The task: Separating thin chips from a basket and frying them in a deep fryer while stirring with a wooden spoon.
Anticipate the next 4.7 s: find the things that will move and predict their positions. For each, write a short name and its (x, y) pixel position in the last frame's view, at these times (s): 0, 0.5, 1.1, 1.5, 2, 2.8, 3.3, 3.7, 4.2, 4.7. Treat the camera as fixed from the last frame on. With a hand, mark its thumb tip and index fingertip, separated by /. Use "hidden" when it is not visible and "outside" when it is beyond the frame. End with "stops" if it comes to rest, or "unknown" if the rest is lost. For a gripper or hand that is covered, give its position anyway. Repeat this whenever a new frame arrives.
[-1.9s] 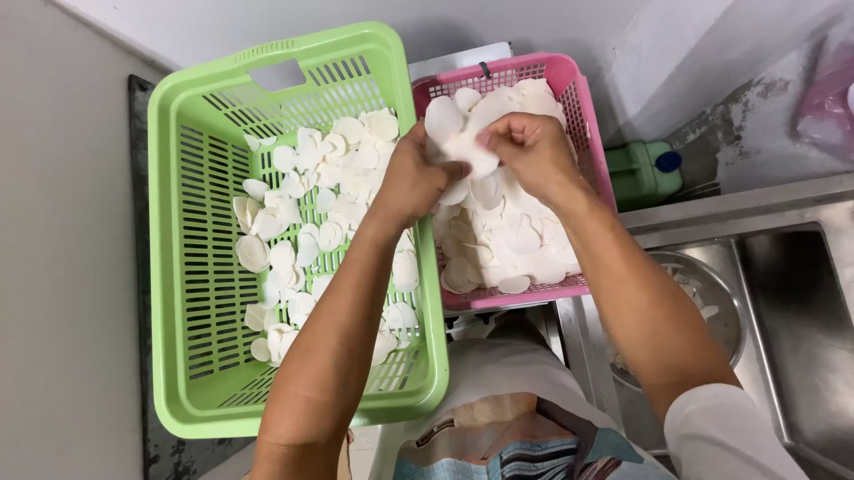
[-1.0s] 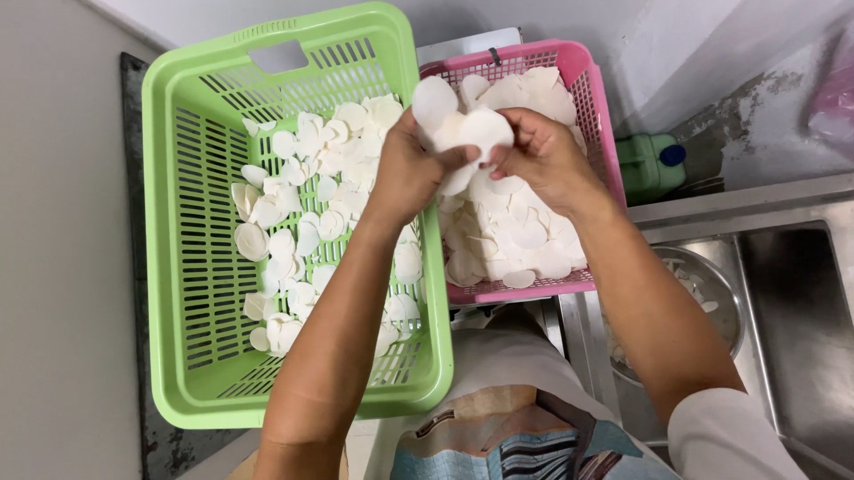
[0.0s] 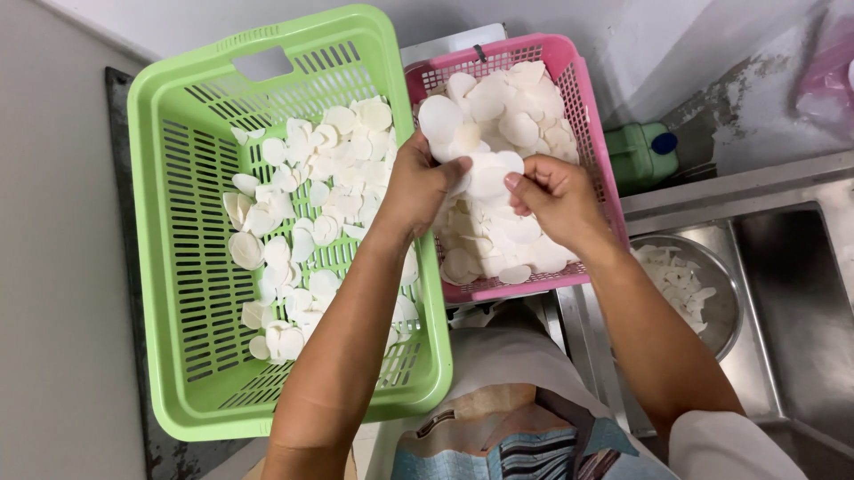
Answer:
bunch of thin white chips: (467, 149) (477, 152) (525, 181) (502, 188) hidden hidden hidden hidden hidden hidden
bunch of thin white chips: hidden hidden hidden hidden hidden hidden (302, 144) (344, 127) (334, 134) (400, 181)
left hand: (473, 164)/(463, 132) (479, 170)/(485, 159) (509, 187)/(491, 178) (515, 184)/(492, 175) (359, 174)/(360, 161) (318, 302)/(316, 291) (312, 165)/(282, 141) (365, 156)/(322, 112) (337, 141)/(319, 133) (386, 183)/(388, 157)
right hand: (509, 180)/(508, 181) (532, 160)/(539, 140) (538, 201)/(549, 181) (503, 219)/(516, 197) (563, 239)/(561, 220) (605, 326)/(607, 316) (584, 376)/(590, 365) (587, 422)/(598, 409) (570, 391)/(577, 375) (424, 217)/(431, 173)

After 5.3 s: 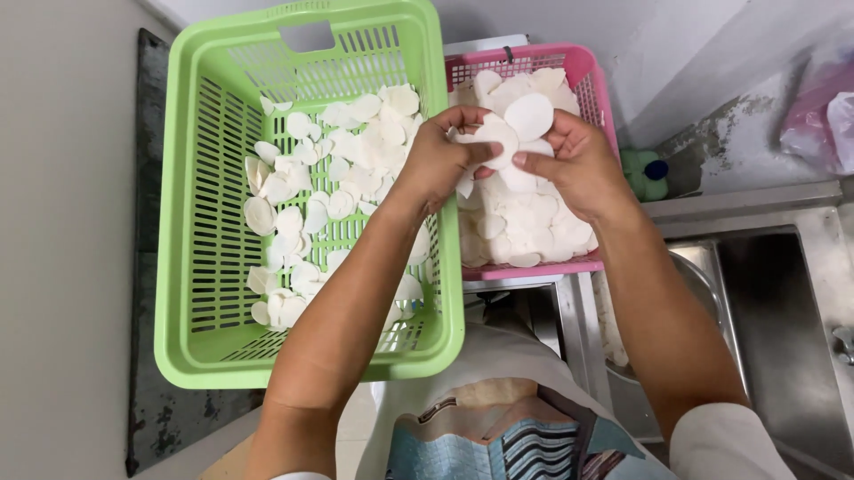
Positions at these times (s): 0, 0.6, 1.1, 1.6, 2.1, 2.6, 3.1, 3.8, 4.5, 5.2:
bunch of thin white chips: (504, 140) (488, 112) (476, 105) (484, 108) (476, 118) (505, 122) (568, 188) (542, 161) (570, 198) (559, 188)
left hand: (504, 142)/(493, 118) (490, 107)/(490, 101) (478, 102)/(476, 99) (483, 108)/(482, 101) (475, 113)/(473, 108) (504, 118)/(502, 110) (569, 180)/(573, 173) (531, 168)/(534, 179) (535, 191)/(538, 195) (569, 188)/(548, 175)
right hand: (512, 151)/(518, 115) (547, 121)/(552, 99) (543, 124)/(552, 93) (529, 90)/(551, 94) (572, 186)/(568, 185) (574, 179)/(572, 183) (588, 209)/(593, 171) (564, 176)/(566, 171) (572, 201)/(588, 182) (666, 252)/(667, 243)

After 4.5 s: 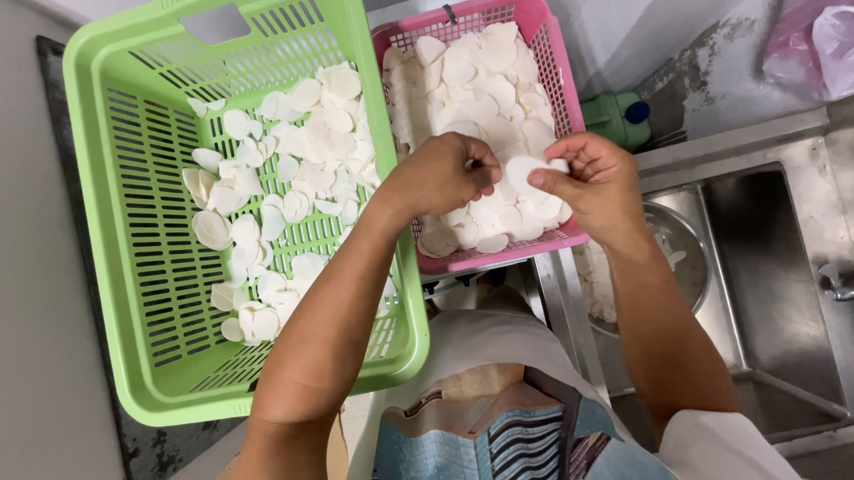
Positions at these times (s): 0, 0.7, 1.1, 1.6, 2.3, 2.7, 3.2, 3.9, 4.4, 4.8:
bunch of thin white chips: (531, 175) (517, 168) (512, 175) (528, 145) hidden hidden hidden hidden hidden hidden
round white chip slice: hidden hidden hidden hidden hidden hidden hidden (297, 202) (460, 222) (611, 251)
left hand: (489, 176)/(494, 179) (527, 166)/(503, 155) (503, 161)/(500, 163) (457, 161)/(474, 128) (347, 142)/(348, 144) (246, 226)/(253, 215) (262, 249)/(274, 222) (292, 206)/(290, 204) (392, 206)/(400, 195) (449, 173)/(459, 189)
right hand: (533, 179)/(549, 155) (641, 218)/(642, 207) (645, 222)/(647, 215) (513, 161)/(525, 131) (468, 151)/(479, 138) (581, 172)/(585, 163) (596, 276)/(596, 274) (563, 345)/(562, 331) (463, 232)/(467, 218) (613, 248)/(609, 247)

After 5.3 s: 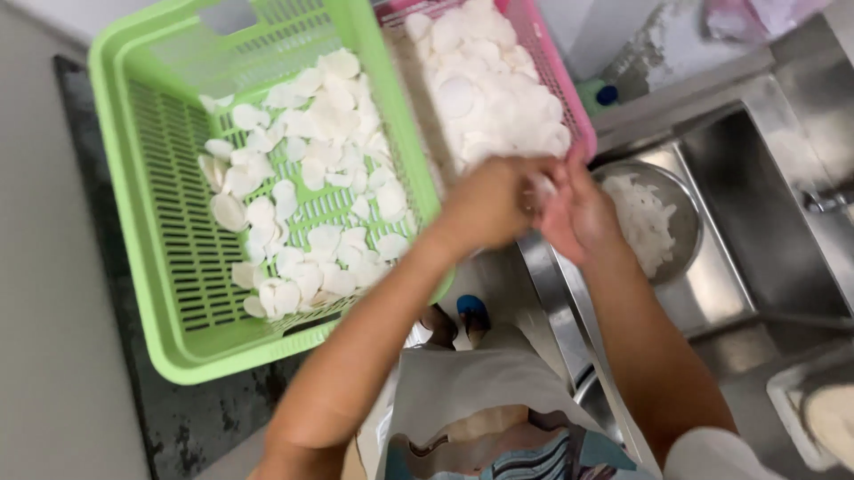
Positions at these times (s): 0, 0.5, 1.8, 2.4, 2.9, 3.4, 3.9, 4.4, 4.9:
wooden-handled skimmer spoon: hidden hidden hidden outside outside outside outside (10, 430) outside
wire fryer basket with chips: hidden hidden outside outside (16, 334) stops
left hand: (520, 212)/(562, 192) (421, 382)/(420, 369) outside outside outside outside outside outside outside
right hand: (581, 150)/(529, 159) (619, 237)/(622, 256) outside (70, 427)/(58, 428) outside outside outside outside outside

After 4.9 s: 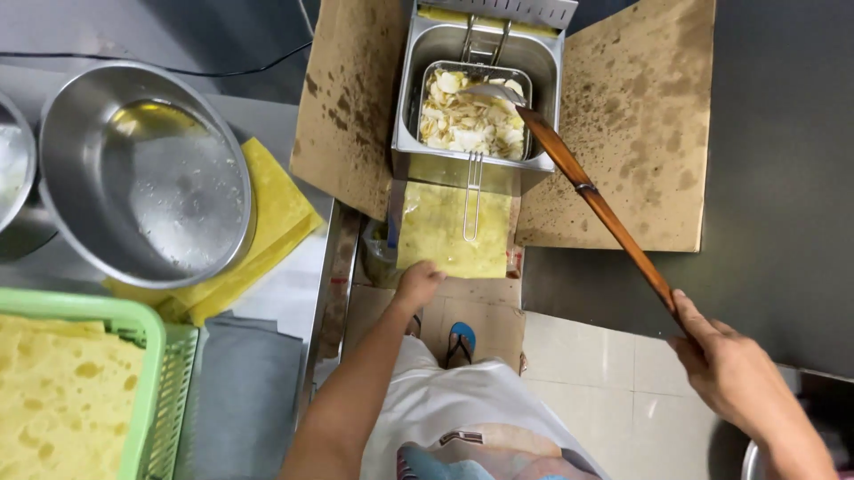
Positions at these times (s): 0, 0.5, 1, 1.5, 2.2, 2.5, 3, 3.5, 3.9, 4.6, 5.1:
wooden-handled skimmer spoon: (587, 191) (567, 192) (564, 183) (568, 168) (554, 174) (601, 196) (577, 197) (588, 207) (579, 201) (596, 208) (575, 200)
left hand: (440, 273)/(424, 274) (473, 233)/(469, 228) stops
right hand: (676, 347)/(677, 291) (646, 338)/(650, 285) (656, 305)/(654, 261) (662, 295)/(658, 248) (643, 293)/(641, 248) (708, 352)/(708, 298) (662, 327)/(664, 284) (664, 339)/(664, 304) (661, 330)/(664, 293) (669, 352)/(675, 309) (637, 342)/(645, 298)

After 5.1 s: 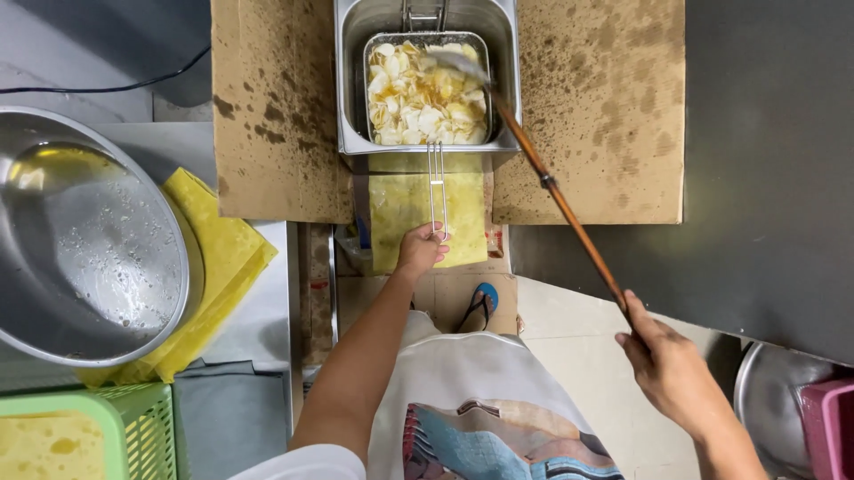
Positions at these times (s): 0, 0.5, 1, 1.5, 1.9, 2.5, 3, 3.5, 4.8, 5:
wooden-handled skimmer spoon: (547, 181) (553, 220) (583, 204) (578, 197) (561, 199) (545, 212) (545, 215) (576, 219) (551, 224) (579, 239)
right hand: (622, 341)/(628, 292) (672, 389)/(669, 331) (700, 390)/(701, 328) (706, 380)/(707, 318) (696, 365)/(689, 307) (669, 363)/(664, 310) (680, 376)/(669, 319) (718, 399)/(712, 337) (650, 418)/(657, 360) (690, 454)/(696, 391)

